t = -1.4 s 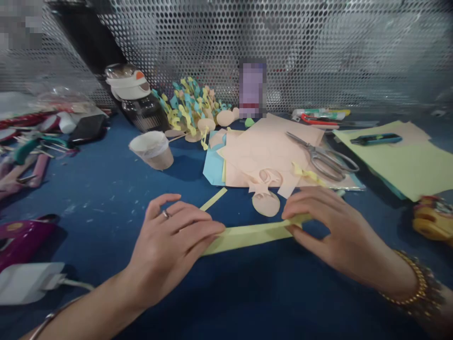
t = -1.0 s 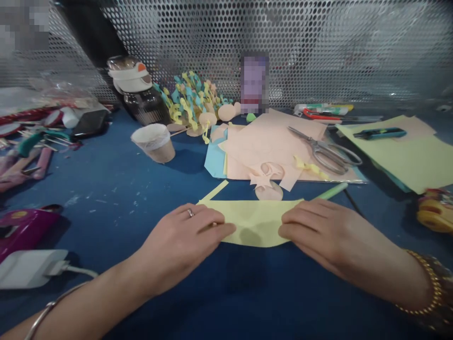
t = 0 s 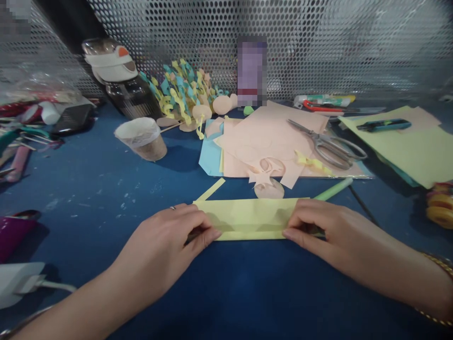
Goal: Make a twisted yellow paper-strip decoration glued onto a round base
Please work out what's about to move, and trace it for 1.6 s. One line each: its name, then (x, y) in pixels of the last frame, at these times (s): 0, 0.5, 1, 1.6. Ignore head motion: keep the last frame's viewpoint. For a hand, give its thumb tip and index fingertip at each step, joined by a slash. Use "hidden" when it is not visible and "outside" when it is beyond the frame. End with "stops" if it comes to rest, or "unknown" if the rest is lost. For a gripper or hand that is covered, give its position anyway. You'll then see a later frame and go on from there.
left hand: (215, 232)/(206, 241) (206, 233)/(199, 243) (207, 235)/(192, 245) (204, 234)/(190, 246)

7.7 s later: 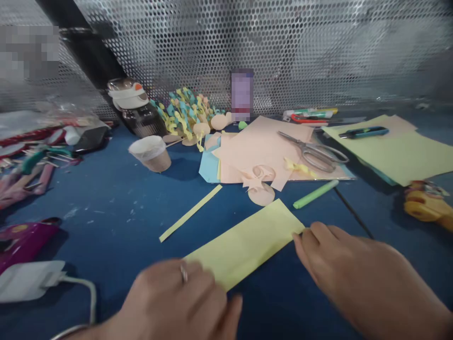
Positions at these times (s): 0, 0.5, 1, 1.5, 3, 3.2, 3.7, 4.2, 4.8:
yellow rectangular paper piece: (244, 246) (240, 264) (234, 262) (232, 265) (233, 252) (231, 249) (230, 250) (231, 252) (233, 190)
right hand: (332, 254)/(312, 256) (274, 240)/(261, 227) (262, 238)/(250, 212) (264, 236)/(259, 226) (264, 217)/(251, 201) (261, 223)/(249, 202) (263, 221)/(253, 212) (264, 222)/(257, 214) (324, 147)/(316, 139)

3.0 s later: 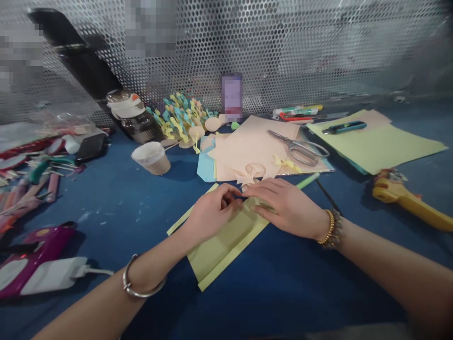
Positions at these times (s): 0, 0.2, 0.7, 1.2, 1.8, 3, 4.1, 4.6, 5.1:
yellow rectangular paper piece: (230, 238) (228, 236) (227, 236) (228, 238) (228, 187) (222, 191) (229, 184) (150, 147) (153, 154)
silver scissors: (297, 147) (297, 147) (297, 147) (297, 147) (294, 145) (258, 186) (282, 169) (276, 185) (270, 204)
left hand: (239, 200)/(240, 197) (234, 195)/(237, 192) (239, 196)/(239, 193) (241, 198)/(241, 193) (236, 189)/(234, 191) (234, 190)/(229, 183) (243, 200)/(246, 192) (196, 168)/(196, 165) (192, 167)/(194, 163)
right hand: (254, 208)/(243, 195) (252, 213)/(242, 196) (254, 212)/(246, 205) (255, 212)/(249, 206) (304, 145)/(299, 138) (238, 212)/(246, 198) (251, 186)/(257, 185) unknown

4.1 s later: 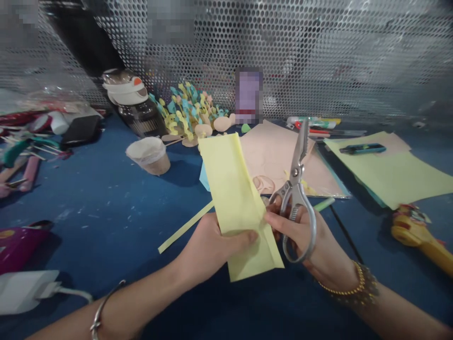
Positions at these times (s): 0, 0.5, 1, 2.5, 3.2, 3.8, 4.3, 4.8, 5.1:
yellow rectangular paper piece: (239, 205) (150, 150) (153, 159) (163, 166) (166, 166) (173, 168) (180, 173) (180, 170) (183, 173)
silver scissors: (297, 189) (282, 209) (266, 230) (268, 229) (269, 229) (268, 228) stops
left hand: (256, 231)/(259, 218) (203, 183)/(202, 177) (199, 183)/(201, 176) (203, 185)/(204, 178) (203, 186)/(204, 179) (207, 188)/(207, 179) (213, 192)/(213, 182) (212, 192)/(213, 184) (214, 194)/(216, 185)

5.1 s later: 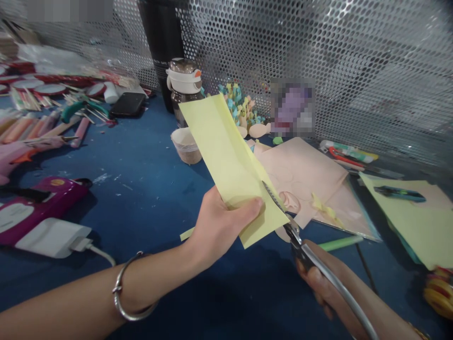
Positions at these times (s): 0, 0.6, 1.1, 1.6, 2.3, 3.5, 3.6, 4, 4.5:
yellow rectangular paper piece: (232, 170) (233, 174) (240, 187) (242, 190) (244, 189) (249, 201) (251, 201) (256, 208) (257, 211)
silver scissors: (301, 246) (302, 246) (303, 246) (303, 247) (303, 248) (304, 251) (307, 256) (308, 249) (307, 250)
left hand: (261, 200)/(260, 190) (254, 188)/(253, 177) (255, 193)/(252, 183) (258, 195)/(255, 185) (257, 195)/(255, 186) (251, 188)/(246, 180) (253, 188)/(248, 181) (259, 195)/(255, 187) (262, 197)/(258, 189)
right hand: (303, 265)/(306, 282) (301, 266)/(307, 283) (306, 273)/(296, 276) unknown

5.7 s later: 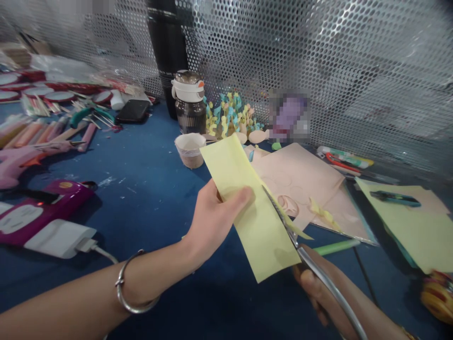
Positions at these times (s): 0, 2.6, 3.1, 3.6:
yellow rectangular paper piece: (251, 208) (258, 225) (263, 231) (264, 232)
left hand: (251, 189)/(248, 182) (260, 203)/(257, 194) (264, 206)/(263, 197) (266, 207)/(264, 195)
right hand: (294, 274)/(280, 263) (299, 270)/(282, 272) (293, 268)/(285, 247) (302, 269)/(274, 258)

